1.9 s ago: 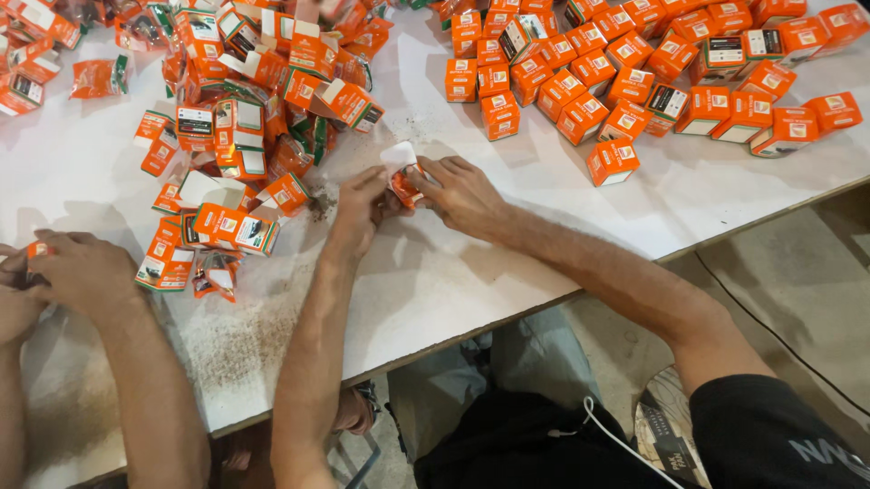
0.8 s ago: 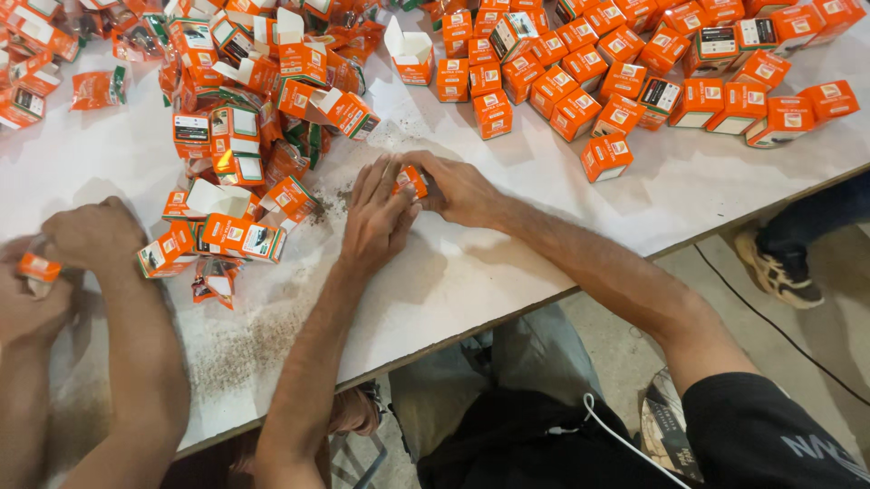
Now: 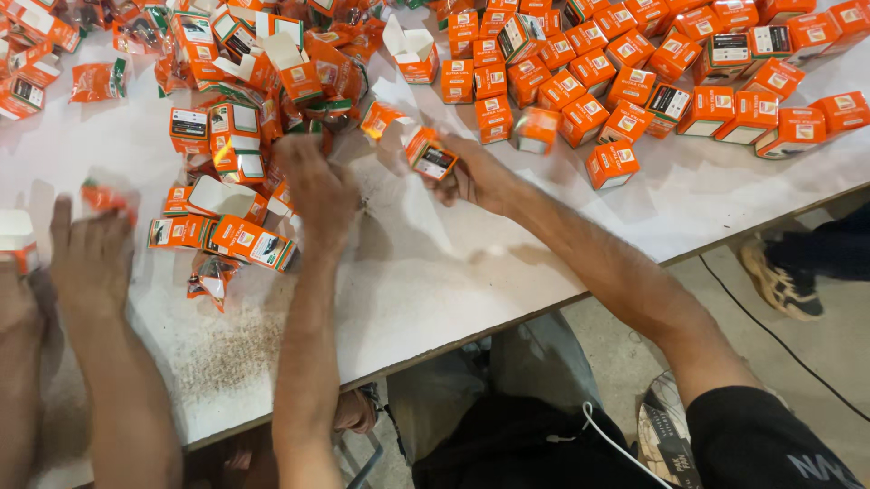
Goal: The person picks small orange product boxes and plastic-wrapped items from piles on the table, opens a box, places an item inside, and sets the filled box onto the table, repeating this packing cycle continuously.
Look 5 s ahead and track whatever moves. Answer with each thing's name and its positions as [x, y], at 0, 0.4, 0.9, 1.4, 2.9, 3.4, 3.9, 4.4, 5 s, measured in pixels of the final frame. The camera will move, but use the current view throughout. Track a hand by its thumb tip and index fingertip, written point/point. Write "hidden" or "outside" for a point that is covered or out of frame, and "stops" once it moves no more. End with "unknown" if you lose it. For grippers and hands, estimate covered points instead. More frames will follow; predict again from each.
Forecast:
small orange box: [430, 155] [411, 191] [417, 194] [418, 197] [402, 197] [406, 198] [404, 190] [407, 191] [528, 113]
small orange box: [383, 124] [383, 124] [383, 124] [383, 124] [383, 124] [383, 124] [383, 124] [383, 124] [412, 168]
plastic-wrapped item: hidden [317, 153] [405, 187] [407, 191] [397, 186] hidden hidden hidden hidden
left hand: [339, 169]/[318, 131] [320, 179]/[307, 150] [410, 204]/[403, 178] [412, 200]/[394, 184] [379, 184]/[398, 180] [392, 178]/[396, 163] [406, 202]/[403, 185] [407, 206]/[402, 192] [376, 169]/[380, 134]
right hand: [440, 137]/[420, 157] [409, 207]/[411, 162] [416, 219]/[424, 182] [416, 221]/[419, 178] [421, 215]/[404, 174] [417, 214]/[412, 187] [411, 214]/[425, 168] [415, 208]/[402, 162] [417, 179]/[421, 132]

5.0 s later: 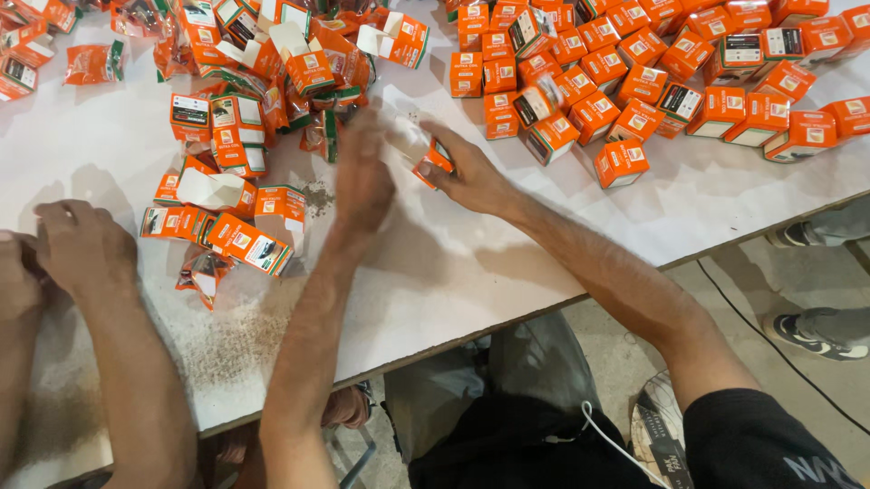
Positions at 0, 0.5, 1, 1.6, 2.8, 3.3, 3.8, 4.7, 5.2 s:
small orange box: [431, 160] [407, 175] [413, 180] [416, 184] [411, 184] [415, 184] [469, 113] [483, 109] [483, 109]
small orange box: [280, 212] [280, 212] [280, 212] [280, 212] [280, 212] [280, 212] [280, 212] [419, 167] [418, 184]
plastic-wrapped item: [319, 134] [375, 172] [351, 160] [410, 180] hidden hidden hidden hidden hidden
plastic-wrapped item: hidden [346, 108] [346, 108] [346, 108] [346, 108] [346, 108] [346, 108] [371, 146] [389, 175]
left hand: [381, 162]/[387, 127] [387, 188]/[364, 157] [375, 179]/[365, 153] [413, 192]/[420, 174] [407, 188]/[407, 164] [417, 202]/[410, 195] [371, 206]/[349, 186] [381, 160]/[378, 135] [397, 185]/[377, 161]
right hand: [423, 173]/[428, 127] [417, 201]/[410, 156] [420, 212]/[418, 168] [418, 214]/[418, 176] [415, 210]/[425, 169] [416, 211]/[426, 159] [466, 136]/[470, 89] [419, 193]/[416, 146] [420, 213]/[424, 174]

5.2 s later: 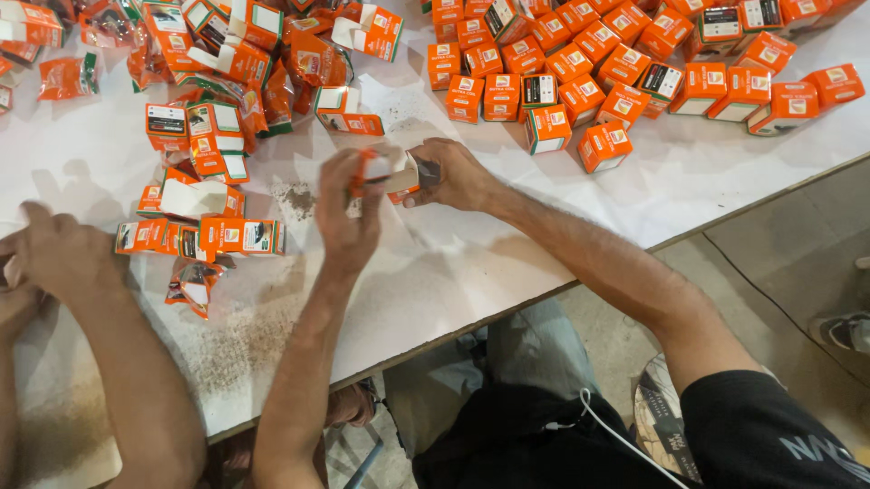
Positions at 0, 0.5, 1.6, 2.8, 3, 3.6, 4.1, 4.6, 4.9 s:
small orange box: [347, 113] [347, 113] [347, 113] [416, 100] [401, 123] [392, 164] [398, 173] [394, 176] [388, 180]
plastic-wrapped item: [370, 171] [390, 171] hidden hidden hidden hidden hidden hidden hidden
plastic-wrapped item: [315, 61] [315, 61] [315, 61] [315, 61] [315, 61] [333, 148] [398, 170] hidden hidden
left hand: [380, 181]/[358, 158] [396, 171]/[383, 153] [398, 189]/[396, 169] [412, 156]/[406, 123] [357, 112]/[355, 57] [347, 158]/[334, 137] [404, 181]/[391, 158] [384, 159]/[375, 160] [377, 168]/[381, 167]
right hand: [407, 208]/[409, 168] [405, 207]/[399, 170] [408, 205]/[418, 164] [421, 128]/[405, 113] [405, 150]/[408, 114] [408, 195]/[402, 154] [405, 203]/[400, 162] stops

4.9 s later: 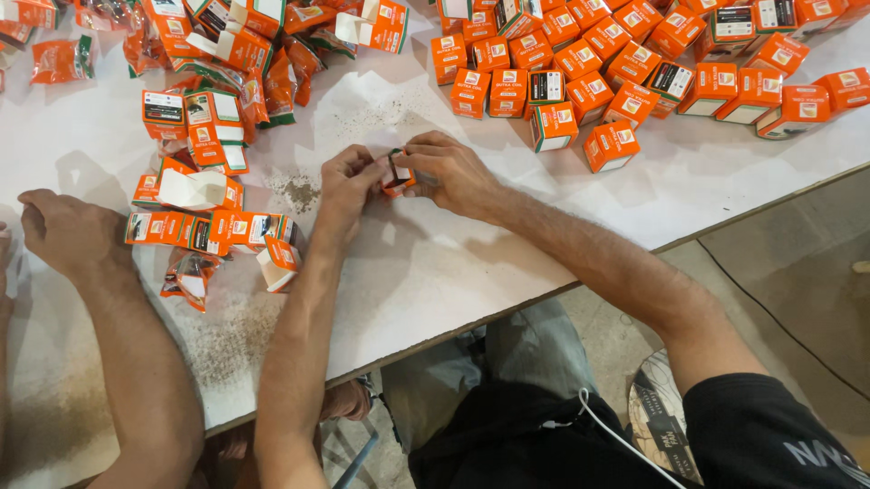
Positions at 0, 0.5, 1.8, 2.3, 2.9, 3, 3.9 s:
small orange box: [279, 262] [279, 262] [401, 160] [393, 170] [396, 165] [394, 164] [393, 177]
plastic-wrapped item: [302, 67] [302, 67] [282, 75] [335, 143] [388, 165] [393, 168] hidden
left hand: [380, 163]/[383, 161] [400, 184]/[398, 168] [320, 94]/[309, 86] [350, 155]/[334, 142] [401, 175]/[394, 161] [395, 173]/[390, 164] [390, 169]/[377, 166]
right hand: [406, 197]/[397, 160] [407, 195]/[417, 148] [405, 185]/[407, 128] [405, 195]/[397, 148] [405, 199]/[394, 156] [405, 201]/[395, 158] [403, 194]/[403, 152]

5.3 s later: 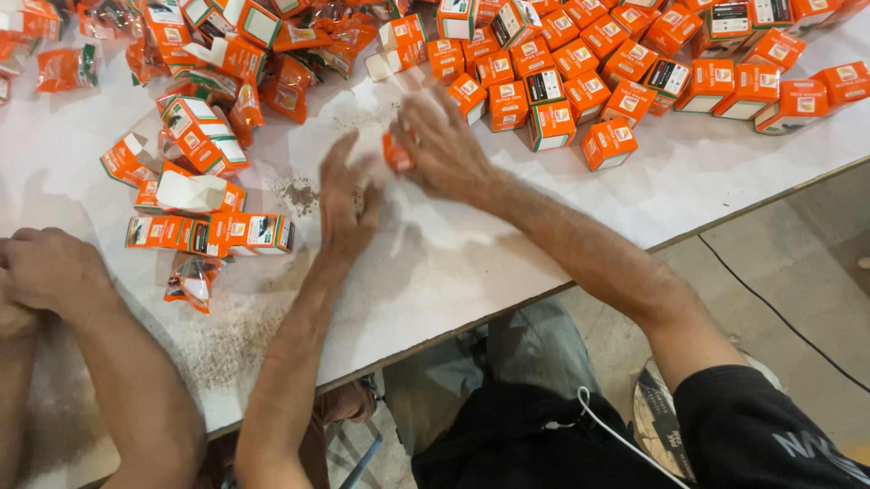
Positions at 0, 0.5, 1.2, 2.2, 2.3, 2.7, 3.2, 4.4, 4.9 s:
small orange box: [397, 151] [452, 84] [449, 98] stops
small orange box: [401, 43] [381, 37] [392, 134] [395, 169] [389, 163] [388, 166] [399, 166] hidden hidden
small orange box: hidden hidden hidden [348, 114] [348, 114] [348, 114] [348, 114] [399, 170] [397, 172]
plastic-wrapped item: hidden hidden hidden [308, 194] [308, 194] [308, 194] [308, 194] [311, 185] [349, 172]
left hand: [383, 175]/[378, 151] [388, 63]/[386, 51] [345, 120]/[337, 105] [389, 159]/[371, 142] [387, 153]/[385, 143] [379, 161]/[382, 159] [396, 181]/[390, 166] [310, 228]/[335, 179] [367, 179]/[339, 166]
right hand: [406, 169]/[399, 126] [446, 111]/[465, 48] [409, 170]/[398, 124] [403, 197]/[405, 138] [403, 199]/[402, 157] [402, 196]/[401, 170] [403, 194]/[410, 147] [403, 197]/[393, 144] [410, 201]/[402, 160]

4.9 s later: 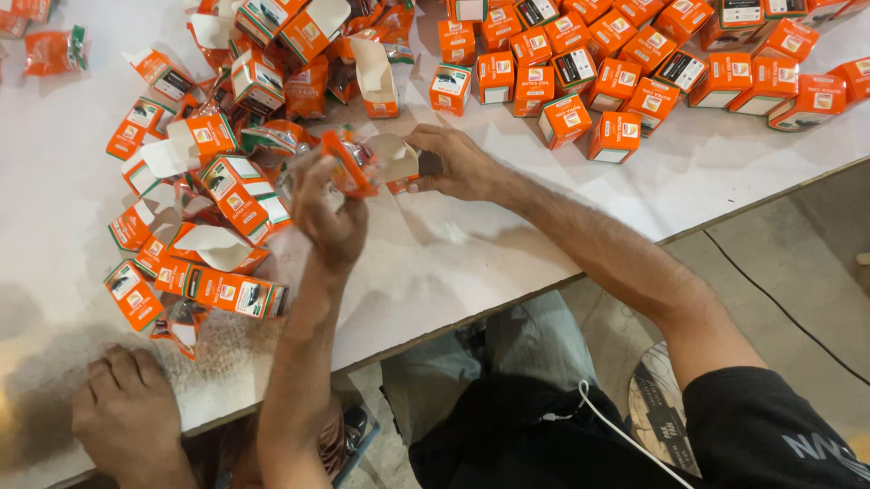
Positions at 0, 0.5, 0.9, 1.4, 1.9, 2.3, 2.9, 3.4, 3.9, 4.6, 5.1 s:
small orange box: [397, 163] [397, 167] [394, 169] [393, 169] [398, 166] [397, 166] [477, 18] hidden hidden hidden hidden
small orange box: [377, 82] [377, 82] [377, 82] [377, 82] [377, 82] [377, 82] [377, 82] [457, 68] [411, 121] [395, 151] [396, 159]
plastic-wrapped item: [348, 163] [395, 166] [392, 165] hidden hidden hidden hidden hidden hidden hidden hidden
plastic-wrapped item: hidden hidden hidden hidden [419, 106] [419, 106] [419, 106] [419, 106] [434, 197] [407, 161] [397, 157]
left hand: [366, 170]/[338, 157] [398, 170]/[392, 154] [388, 157]/[381, 147] [370, 158]/[382, 154] [388, 165]/[388, 148] [398, 178]/[393, 166] [392, 85]/[367, 67] [391, 82]/[395, 71] [421, 207]/[428, 185] [407, 166]/[396, 146] [393, 158]/[393, 135]
right hand: [410, 192]/[402, 150] [408, 196]/[399, 152] [406, 193]/[402, 136] [415, 189]/[395, 157] [408, 190]/[404, 151] [405, 192]/[416, 146] [456, 90]/[487, 19] [444, 91]/[452, 40] [426, 143]/[422, 93] [416, 184]/[399, 135] [413, 182]/[404, 130]

